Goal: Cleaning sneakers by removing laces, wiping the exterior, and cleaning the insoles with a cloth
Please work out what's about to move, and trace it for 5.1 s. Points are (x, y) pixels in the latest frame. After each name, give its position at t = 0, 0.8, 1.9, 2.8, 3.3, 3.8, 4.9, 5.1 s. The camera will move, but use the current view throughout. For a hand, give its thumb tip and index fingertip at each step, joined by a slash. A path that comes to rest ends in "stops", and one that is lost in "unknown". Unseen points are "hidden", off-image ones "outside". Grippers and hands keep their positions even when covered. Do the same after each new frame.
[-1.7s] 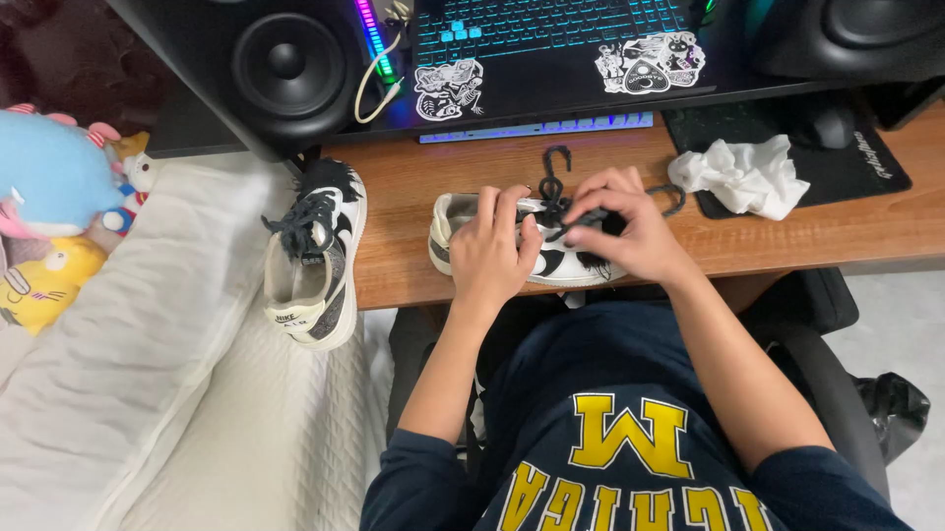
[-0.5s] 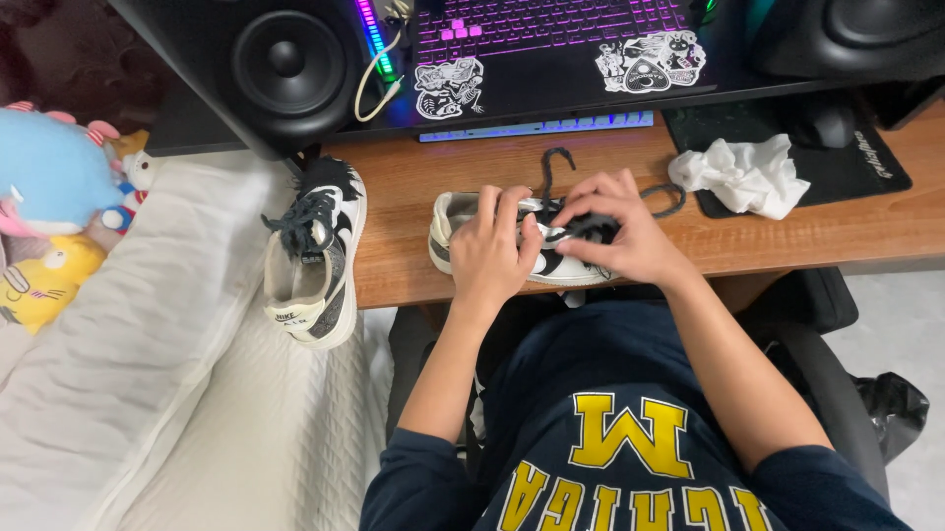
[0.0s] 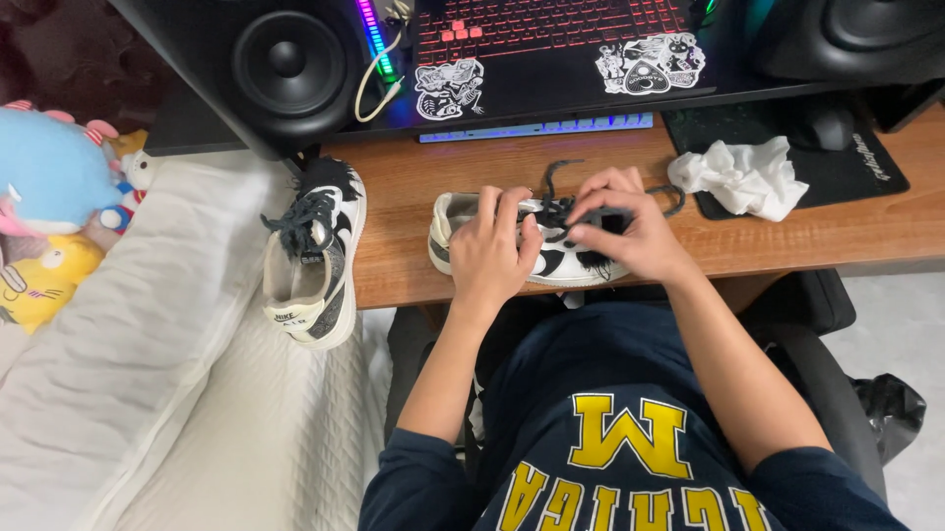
black shoelace: (569, 215) (581, 229) (585, 249) (596, 248) (599, 240) (597, 240) (632, 235) (645, 211)
right hand: (566, 236)/(567, 221) (554, 247)/(556, 233) (556, 244)/(554, 236) (563, 247)/(562, 230) (568, 238)/(569, 224) (570, 234)/(569, 225) (620, 207)/(617, 213) (618, 188)/(623, 172)

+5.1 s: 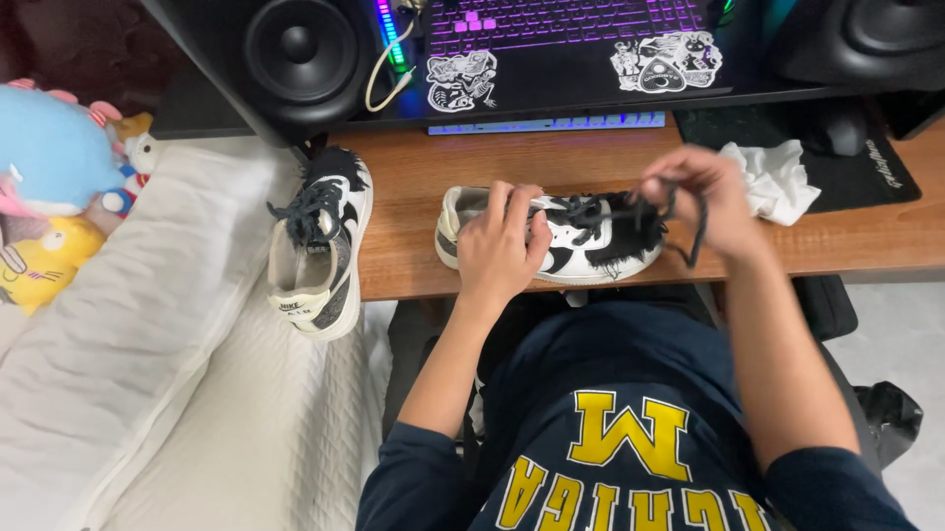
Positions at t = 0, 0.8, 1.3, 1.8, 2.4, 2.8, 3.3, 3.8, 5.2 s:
black shoelace: (657, 209) (597, 209) (678, 222) (676, 220) (668, 218) (667, 215) (606, 192) (599, 193) (602, 173)
left hand: (543, 220)/(538, 197) (542, 217)/(537, 199) (540, 215)/(531, 213) stops
right hand: (630, 186)/(636, 170) (616, 191)/(614, 178) (563, 201)/(568, 197) (557, 202)/(562, 192) (577, 193)/(578, 191) (582, 183)/(581, 185) (575, 183)/(578, 188) (567, 191)/(570, 193) (577, 183)/(576, 181)

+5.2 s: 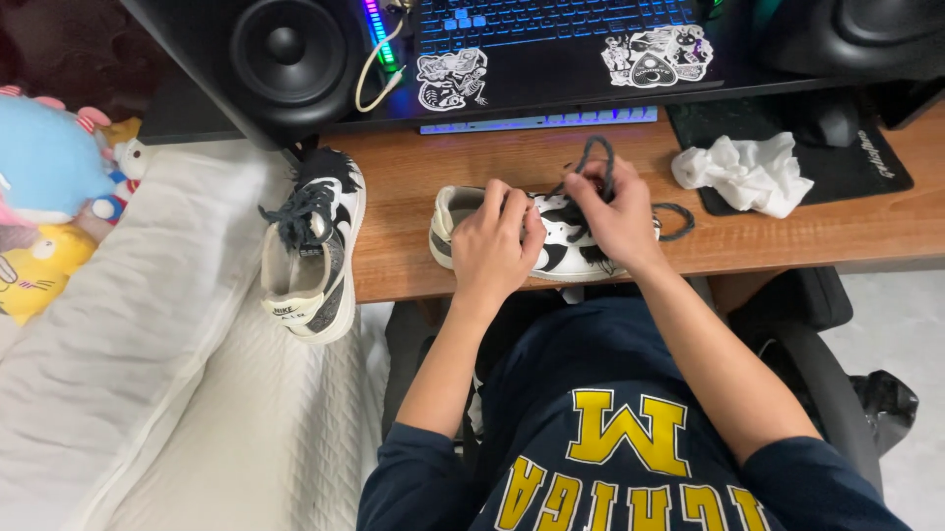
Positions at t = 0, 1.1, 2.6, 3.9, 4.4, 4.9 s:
black shoelace: (594, 171) (598, 174) (600, 172) (594, 180) (578, 180) (577, 186)
right hand: (569, 181)/(569, 179) (560, 183)/(562, 177) (582, 168)/(576, 168) (579, 156)/(588, 167) (579, 217)/(579, 202) (575, 227)/(575, 221)

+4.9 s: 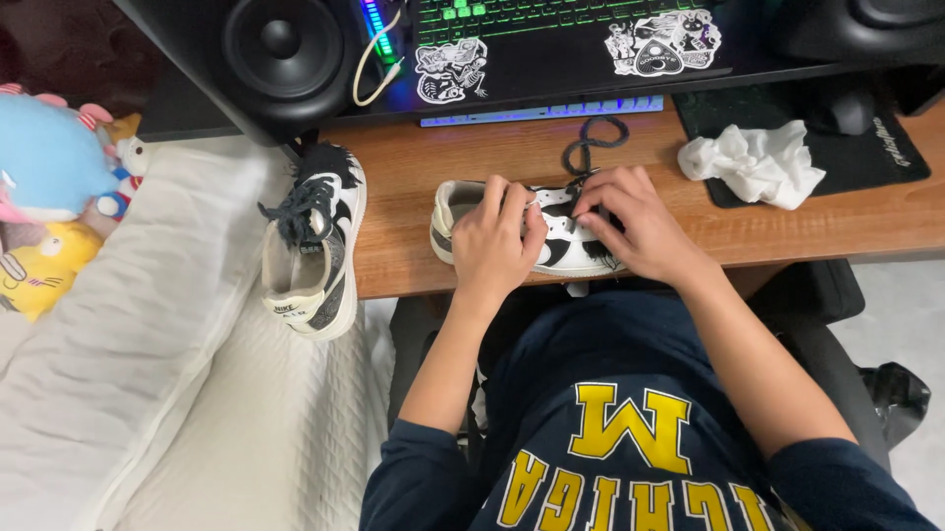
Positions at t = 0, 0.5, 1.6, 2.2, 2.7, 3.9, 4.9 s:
black shoelace: (582, 177) (582, 182) (586, 191) (590, 200) (602, 200) (613, 218) (633, 219)
right hand: (579, 219)/(579, 213) (582, 227)/(590, 219) (592, 217)/(605, 228) (568, 240)/(599, 235) (585, 214)/(609, 220) (567, 232)/(601, 235) (591, 215)/(610, 229)

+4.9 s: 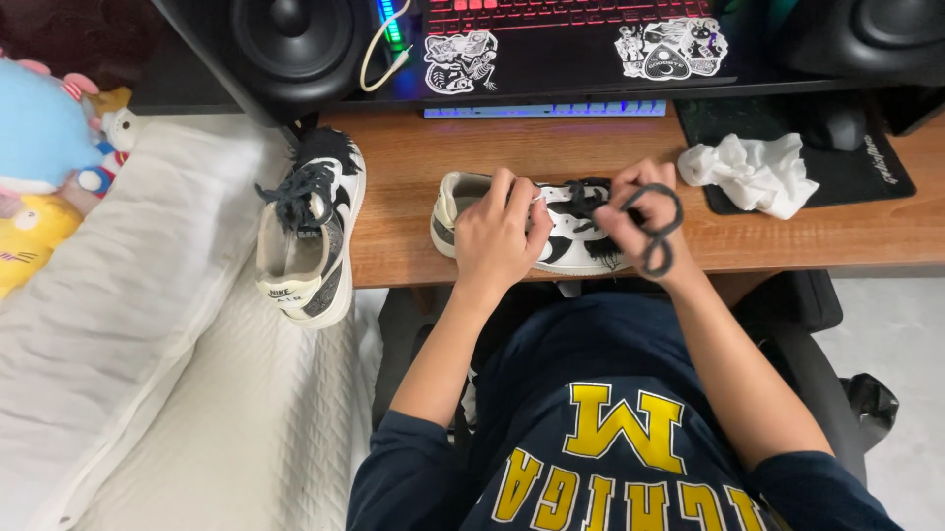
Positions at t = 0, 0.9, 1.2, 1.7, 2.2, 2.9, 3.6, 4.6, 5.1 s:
black shoelace: (635, 218) (642, 212) (630, 220) (629, 219) (630, 222) (666, 187) (663, 187) (697, 187) (690, 189)
right hand: (594, 212)/(612, 227) (614, 197)/(631, 226) (580, 216)/(596, 227) (582, 217)/(596, 229) (583, 224)/(602, 242) (682, 154)/(685, 169) (674, 146)/(706, 222) (584, 184)/(592, 183) (575, 182)/(580, 179)

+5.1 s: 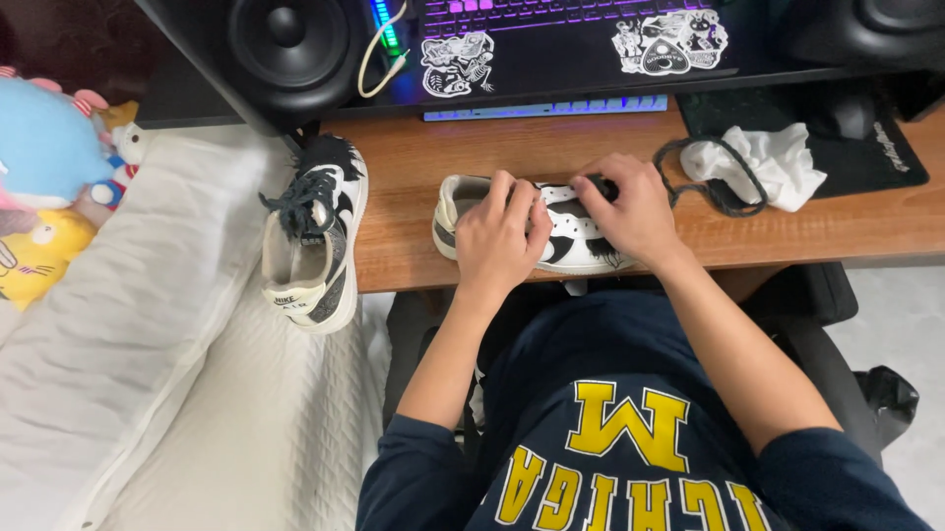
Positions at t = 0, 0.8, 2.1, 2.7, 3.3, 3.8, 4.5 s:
black shoelace: (691, 186) (689, 183) (685, 184) (672, 167) (672, 155) stops
right hand: (574, 183)/(579, 179) (607, 161)/(607, 168) (582, 177)/(588, 176) (591, 165)/(599, 169) (608, 158)/(607, 168) (615, 145)/(617, 160) (600, 157)/(603, 167)

